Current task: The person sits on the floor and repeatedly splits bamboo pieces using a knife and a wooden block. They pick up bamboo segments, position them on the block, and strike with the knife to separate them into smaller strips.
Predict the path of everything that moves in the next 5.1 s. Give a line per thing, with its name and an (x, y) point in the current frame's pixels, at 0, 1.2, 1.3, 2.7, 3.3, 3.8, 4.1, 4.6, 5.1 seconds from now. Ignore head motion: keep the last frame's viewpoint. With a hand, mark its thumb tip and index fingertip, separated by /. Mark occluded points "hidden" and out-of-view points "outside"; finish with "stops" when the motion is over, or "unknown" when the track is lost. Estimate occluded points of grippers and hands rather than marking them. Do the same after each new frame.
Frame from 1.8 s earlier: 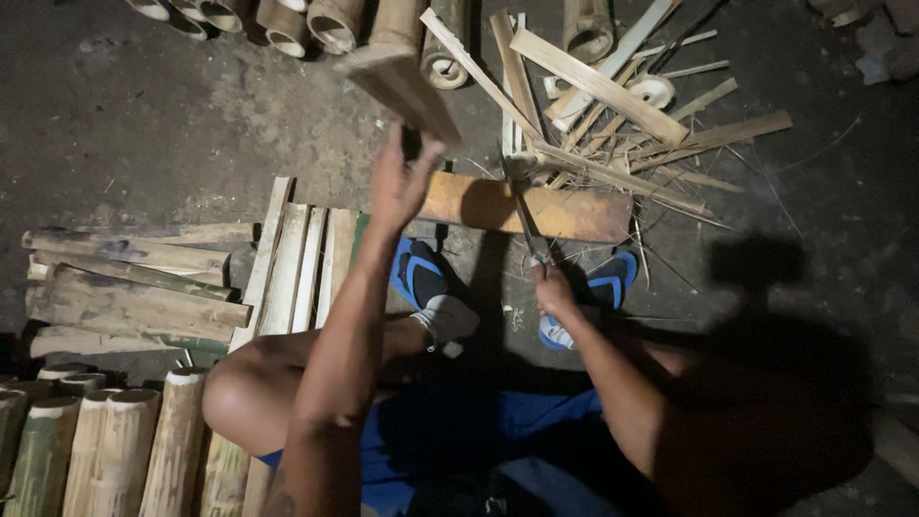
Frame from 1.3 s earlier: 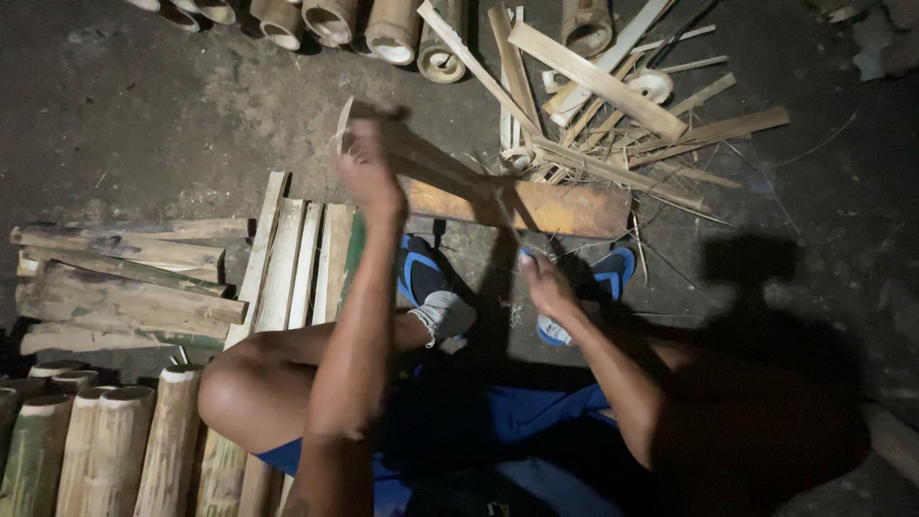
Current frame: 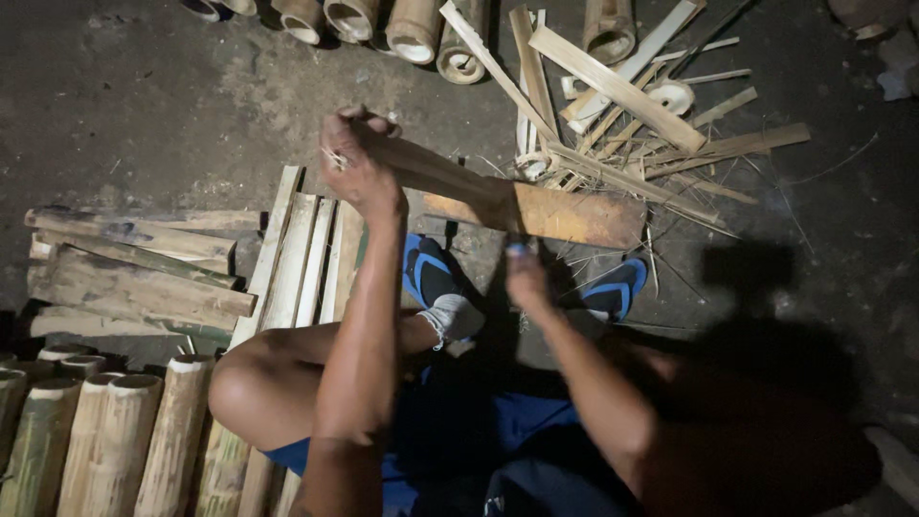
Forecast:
long knife with blue handle: (513, 223) (520, 202) (526, 200) (286, 244) (305, 238) (330, 196) (409, 136) (624, 130) (608, 142)
flat bamboo slat: (424, 169) (427, 135) (415, 131) (107, 270) stops
long pale split bamboo piece: (271, 247) (271, 247) (271, 247) (271, 247) (282, 249) (238, 131) (318, 91) (546, 154) (566, 177)
left hand: (340, 119)/(364, 109) (392, 84)/(343, 85) (403, 111)/(360, 100) (201, 264)/(188, 277) (273, 272)/(242, 269) (265, 207)/(239, 188) (342, 147)/(304, 116) (575, 197)/(566, 127) (584, 217)/(586, 149)
right hand: (510, 253)/(521, 246) (516, 236)/(519, 238) (535, 234)/(537, 238) (340, 272)/(362, 274) (379, 295)/(368, 285) (382, 263)/(395, 262) (460, 236)/(463, 217) (628, 262)/(645, 204) (624, 267)/(625, 227)

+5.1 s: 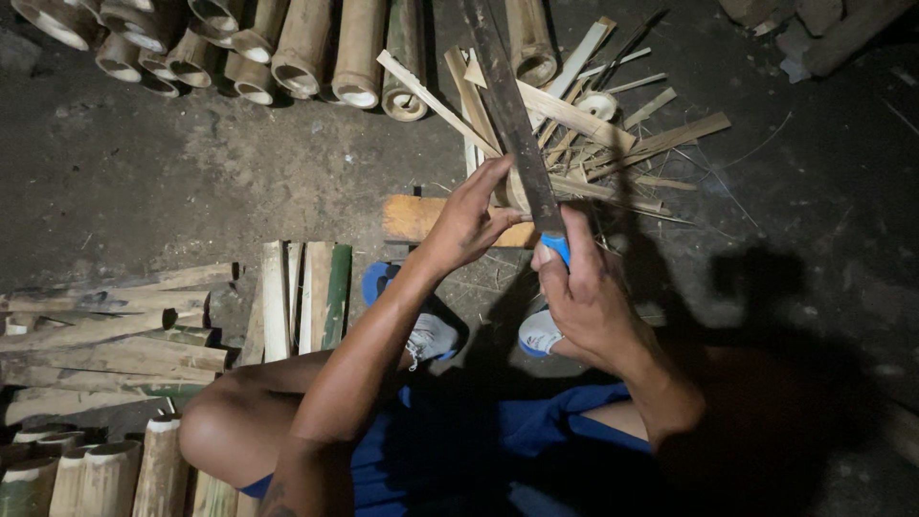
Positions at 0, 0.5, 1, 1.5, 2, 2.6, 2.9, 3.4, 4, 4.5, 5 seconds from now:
long knife with blue handle: (520, 144) (530, 129) (496, 133) (502, 128) (516, 112) (514, 153) (525, 159) (492, 179) (481, 197) (498, 219) (468, 185)
long pale split bamboo piece: (514, 187) (528, 183) (516, 192) (514, 191) (521, 187) (529, 180) (544, 175) (533, 176) (555, 143) (568, 126) (380, 151)
left hand: (521, 216)/(513, 155) (530, 211)/(519, 150) (522, 222)/(502, 161) (516, 209)/(498, 162) (478, 193)/(447, 147) (495, 35)/(451, 35) (410, 74)/(393, 72) (447, 82)/(408, 89) (475, 149)/(445, 164) (470, 154)/(470, 159) (313, 121)/(290, 76)
right hand: (547, 252)/(546, 216) (550, 244)/(561, 215) (549, 240)/(562, 208) (553, 223)/(568, 202) (576, 214)/(592, 171) (567, 193)/(581, 173) (596, 234)/(603, 210) (564, 241)/(568, 222) (530, 246)/(530, 219) (531, 264)/(533, 244) (486, 277)/(499, 265)

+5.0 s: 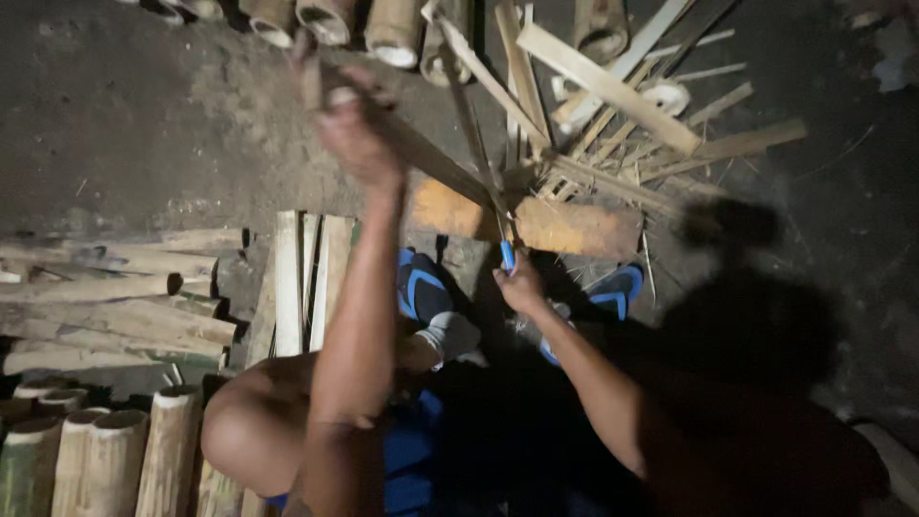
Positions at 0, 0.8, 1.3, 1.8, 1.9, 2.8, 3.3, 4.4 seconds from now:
long knife with blue handle: (485, 180) (545, 131) (538, 139) (509, 147) (513, 147) (568, 232) (490, 219) (467, 193)
long pale split bamboo piece: (402, 141) (514, 79) (518, 78) (488, 77) (489, 76) (436, 148) (462, 187) (446, 170)
left hand: (342, 106)/(319, 57) (510, 46)/(453, 6) (525, 53)/(473, 9) (494, 78)/(451, 23) (500, 75)/(456, 20) (382, 76)/(369, 63) (452, 166)/(434, 161) (405, 135)/(399, 128)
right hand: (498, 275)/(511, 264) (544, 235)/(553, 215) (530, 232)/(535, 221) (519, 240)/(522, 233) (517, 243)/(522, 235) (566, 291)/(579, 271) (517, 274)/(509, 275) (508, 267)/(508, 255)

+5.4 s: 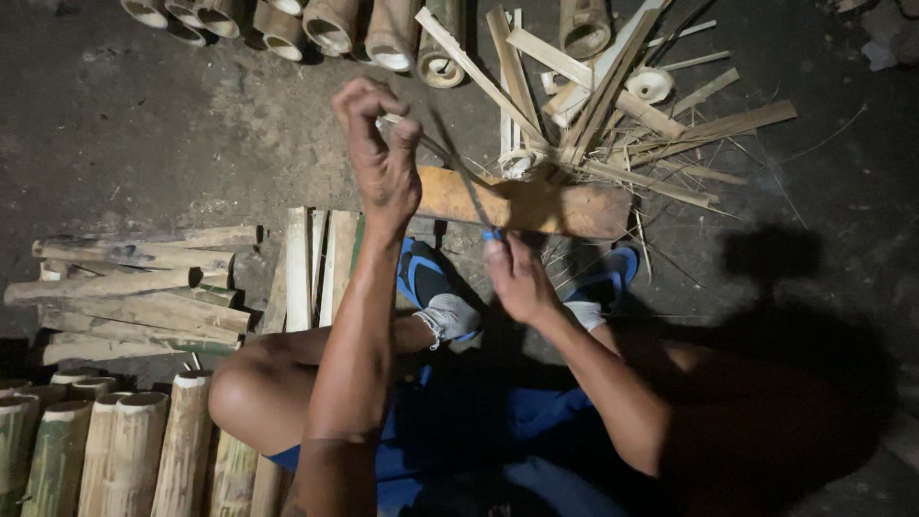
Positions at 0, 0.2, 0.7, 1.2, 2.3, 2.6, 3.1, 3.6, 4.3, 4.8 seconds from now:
long knife with blue handle: (459, 169) (517, 217) (476, 171) (530, 206) (477, 189) (507, 215) (498, 230) (502, 207) (490, 179) (521, 211)
long pale split bamboo piece: (439, 151) (444, 150) (448, 151) (418, 138) (426, 142) (414, 162) (414, 161) (414, 133) (423, 121) (395, 131)
left hand: (413, 121)/(397, 110) (419, 112)/(401, 104) (418, 99)/(408, 95) (412, 126)/(371, 124) (378, 106)/(388, 89) (341, 121)/(357, 108) (360, 129)/(370, 119) (408, 119)/(353, 59) (429, 110)/(378, 97) (455, 150)/(428, 141)
right hand: (504, 252)/(503, 265) (530, 252)/(531, 270) (499, 230)/(496, 247) (542, 252)/(540, 273) (507, 250)/(507, 260) (504, 243)/(509, 254) (508, 262)/(506, 264) (523, 249)/(522, 257) (511, 239)/(508, 250) (535, 253)/(534, 271)

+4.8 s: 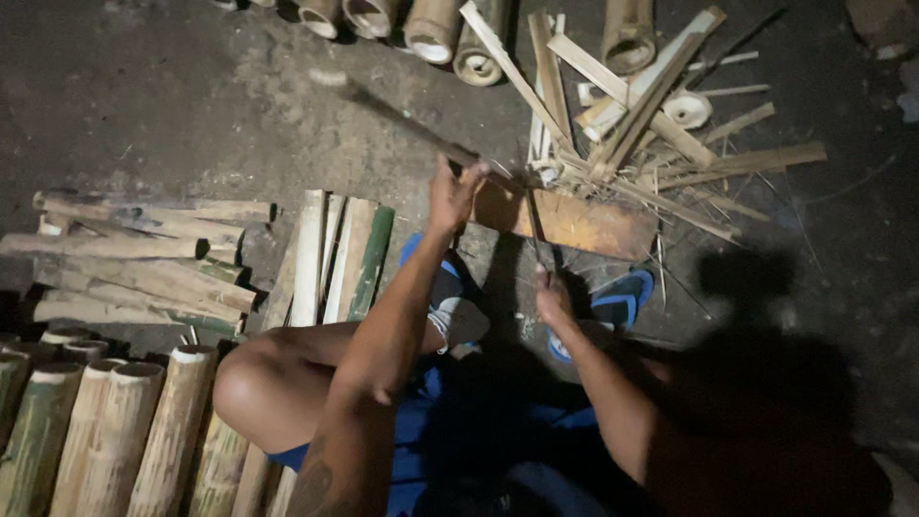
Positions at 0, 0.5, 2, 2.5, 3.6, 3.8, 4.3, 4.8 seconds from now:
long knife with blue handle: (534, 223) (448, 194) (324, 230) (494, 148) (699, 198) (700, 202) (666, 186) (675, 184)
long pale split bamboo piece: (419, 132) (343, 146) (154, 325) stops
pale split bamboo piece: (309, 257) (309, 257) (269, 210) (391, 121) (609, 289) (632, 275) (650, 220) (642, 222)
left hand: (480, 160)/(453, 147) (396, 227)/(374, 228) (296, 252)/(280, 251) (434, 154)/(396, 119) (560, 279)/(575, 266) (558, 274)/(566, 253) (600, 227)/(608, 200) (621, 249)/(625, 183)
right hand: (544, 267)/(541, 284) (486, 250)/(488, 269) (377, 287)/(390, 290) (511, 250)/(512, 248) (679, 306)/(704, 264) (683, 309)/(700, 268) (653, 303)/(671, 258) (667, 301)/(682, 252)

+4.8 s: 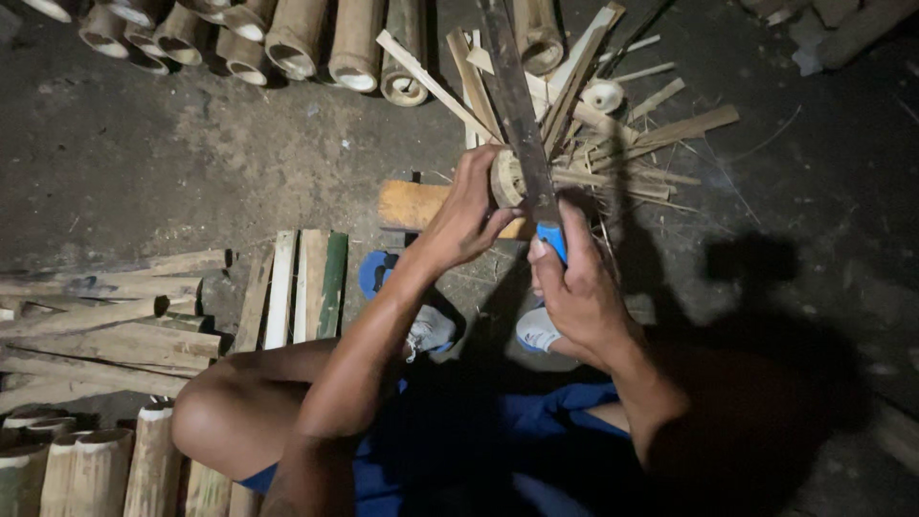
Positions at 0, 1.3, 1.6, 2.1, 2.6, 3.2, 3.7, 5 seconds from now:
long knife with blue handle: (526, 136) (512, 127) (512, 125) (488, 124) (481, 125) (483, 170) (500, 171) (486, 174)
pale split bamboo piece: (508, 178) (521, 173) (521, 181) (492, 162) (503, 147) (509, 163) (567, 153) (412, 124)
left hand: (511, 211)/(498, 147) (516, 207)/(495, 144) (527, 206)/(504, 147) (435, 128)/(388, 74) (443, 23)/(396, 43) (436, 62)/(403, 72) (479, 78)/(443, 86) (366, 66)/(383, 57)
right hand: (540, 247)/(546, 199) (545, 242)/(561, 200) (545, 228)/(562, 205) (528, 199)/(545, 156) (528, 199)/(541, 178) (549, 220)/(558, 210) (549, 233)/(556, 202) (471, 271)/(476, 267)

